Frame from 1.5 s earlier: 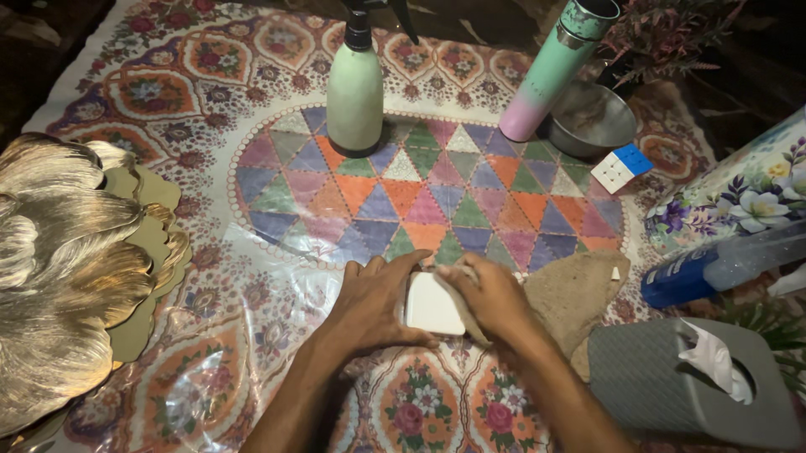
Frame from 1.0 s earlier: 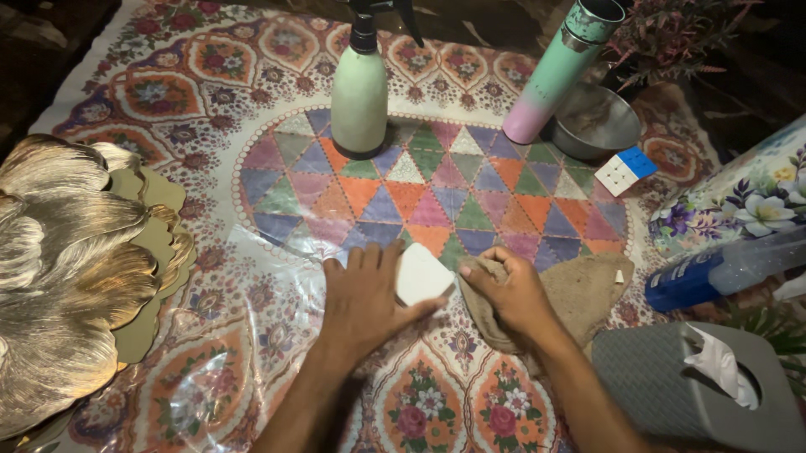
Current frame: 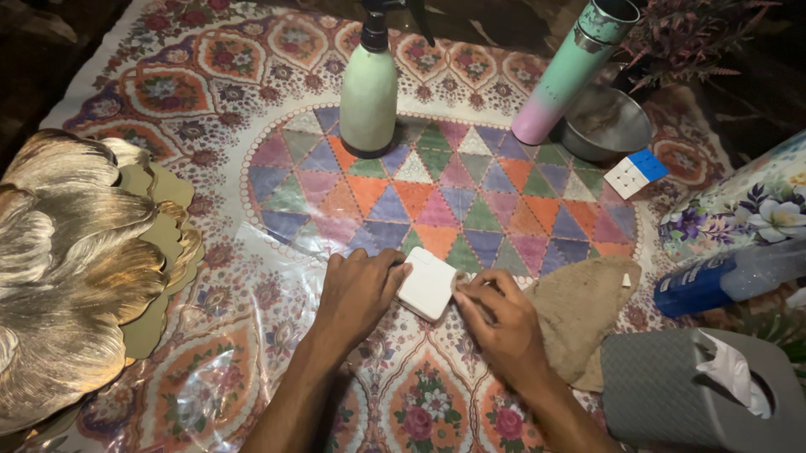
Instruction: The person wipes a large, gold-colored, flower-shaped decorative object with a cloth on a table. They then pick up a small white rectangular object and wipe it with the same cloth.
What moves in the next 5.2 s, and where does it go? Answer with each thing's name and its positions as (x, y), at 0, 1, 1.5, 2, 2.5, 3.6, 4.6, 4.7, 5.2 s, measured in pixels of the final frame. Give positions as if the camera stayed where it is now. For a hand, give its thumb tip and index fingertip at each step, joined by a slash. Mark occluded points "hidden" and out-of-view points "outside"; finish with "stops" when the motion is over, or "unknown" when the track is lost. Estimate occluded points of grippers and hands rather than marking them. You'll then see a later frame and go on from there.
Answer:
small white square adapter: (427, 283) (425, 282) (421, 297) stops
brown cloth: (570, 317) (564, 316) (561, 317) (560, 318) (557, 319) (557, 318) (547, 323) (554, 320) (541, 324)
left hand: (408, 268)/(401, 265) (403, 270)/(398, 244) (413, 282)/(386, 276) stops
right hand: (456, 303)/(453, 291) (448, 301)/(450, 295) (432, 315)/(452, 293) (438, 315)/(433, 293) (440, 317)/(424, 295) (438, 312)/(427, 294) (425, 333)/(420, 312) (435, 319)/(436, 303) (409, 351)/(410, 335)

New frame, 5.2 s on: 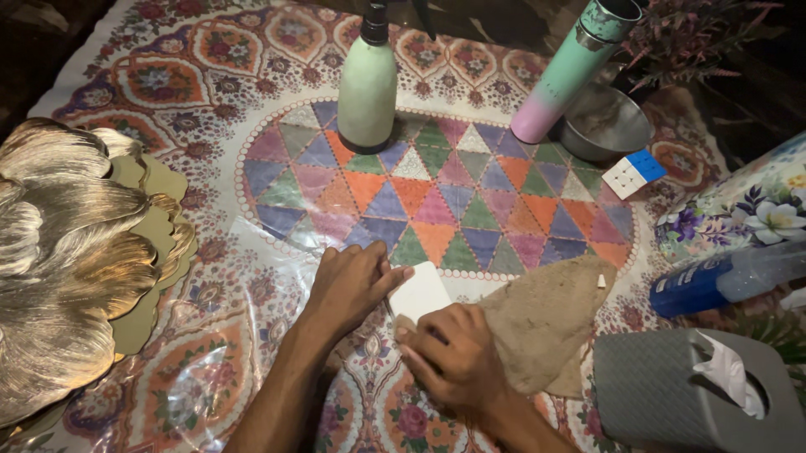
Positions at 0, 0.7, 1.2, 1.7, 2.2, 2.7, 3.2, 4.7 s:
small white square adapter: (419, 296) (418, 298) (416, 297) (420, 297) (421, 291) (418, 272) (414, 277) (412, 274)
brown cloth: (540, 322) (552, 321) (550, 320) (555, 317) (560, 316) (563, 315) (558, 315) (546, 320)
left hand: (411, 273)/(382, 275) (398, 265)/(379, 272) (395, 264)/(381, 271) (410, 276)/(397, 274) (431, 349)/(443, 261) (413, 262)/(429, 252) (386, 235)/(421, 246) (383, 235)/(403, 245)
right hand: (407, 347)/(408, 331) (430, 309)/(451, 267) (422, 310)/(443, 259) (426, 337)/(442, 268) (457, 290)/(458, 286) (478, 272)/(463, 280) (450, 278)/(454, 279) (424, 315)/(419, 288)

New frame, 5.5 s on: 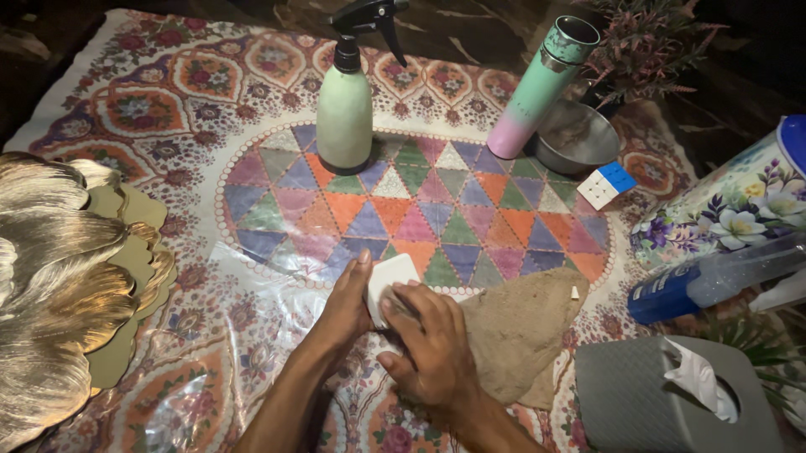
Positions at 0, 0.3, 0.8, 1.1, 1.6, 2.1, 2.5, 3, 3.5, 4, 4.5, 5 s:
small white square adapter: (394, 289) (394, 291) (396, 290) (396, 292) (396, 302) (393, 315) (395, 317) (335, 253) (301, 233) (234, 238) (140, 261) (115, 275)
brown cloth: (521, 332) (522, 330) (523, 329) (522, 331) (525, 326) (527, 326) (525, 325) (518, 331) (504, 349) stops
left hand: (360, 253)/(387, 264) (363, 253)/(386, 264) (365, 253)/(401, 263) (364, 254)/(404, 265) (370, 253)/(409, 289) (379, 262)/(403, 298) (407, 295)/(398, 289) (318, 241)/(310, 234) (285, 238)/(267, 215) (197, 257)/(163, 228) (53, 282)/(15, 280) (5, 317)/outside
right hand: (389, 345)/(393, 298) (412, 316)/(418, 303) (405, 319)/(429, 280) (388, 343)/(401, 283) (426, 319)/(428, 283) (401, 360)/(426, 280) (403, 361)/(430, 287) (397, 331)/(416, 278) (361, 316)/(381, 266) (225, 272)/(241, 249) (113, 314)/(127, 285) (86, 345)/(90, 306)

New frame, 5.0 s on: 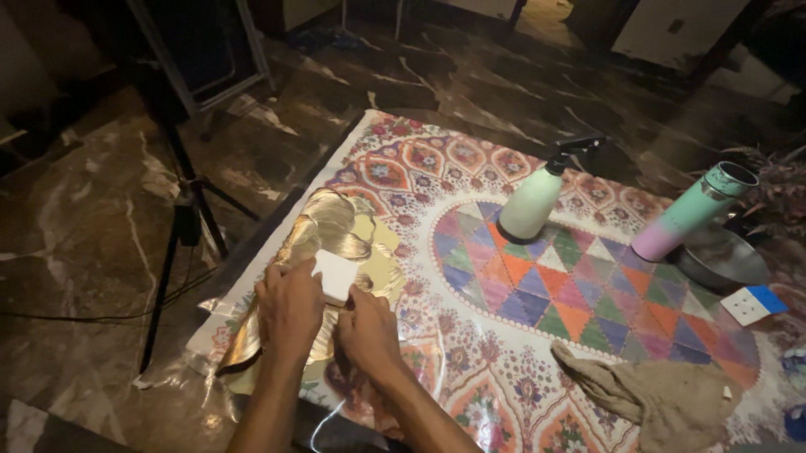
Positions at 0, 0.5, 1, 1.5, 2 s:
small white square adapter: (332, 276) (334, 272) (306, 276) stops
brown cloth: (661, 398) (661, 398) (684, 386) (692, 395) (692, 395)
left hand: (318, 281)/(311, 264) (399, 276)/(396, 251) (553, 349)/(544, 315) (577, 365)/(574, 332) (584, 400)/(576, 350)
right hand: (345, 311)/(349, 288) (409, 317)/(405, 296) (597, 356)/(603, 330) (610, 372)/(639, 351) (613, 368)/(640, 347)

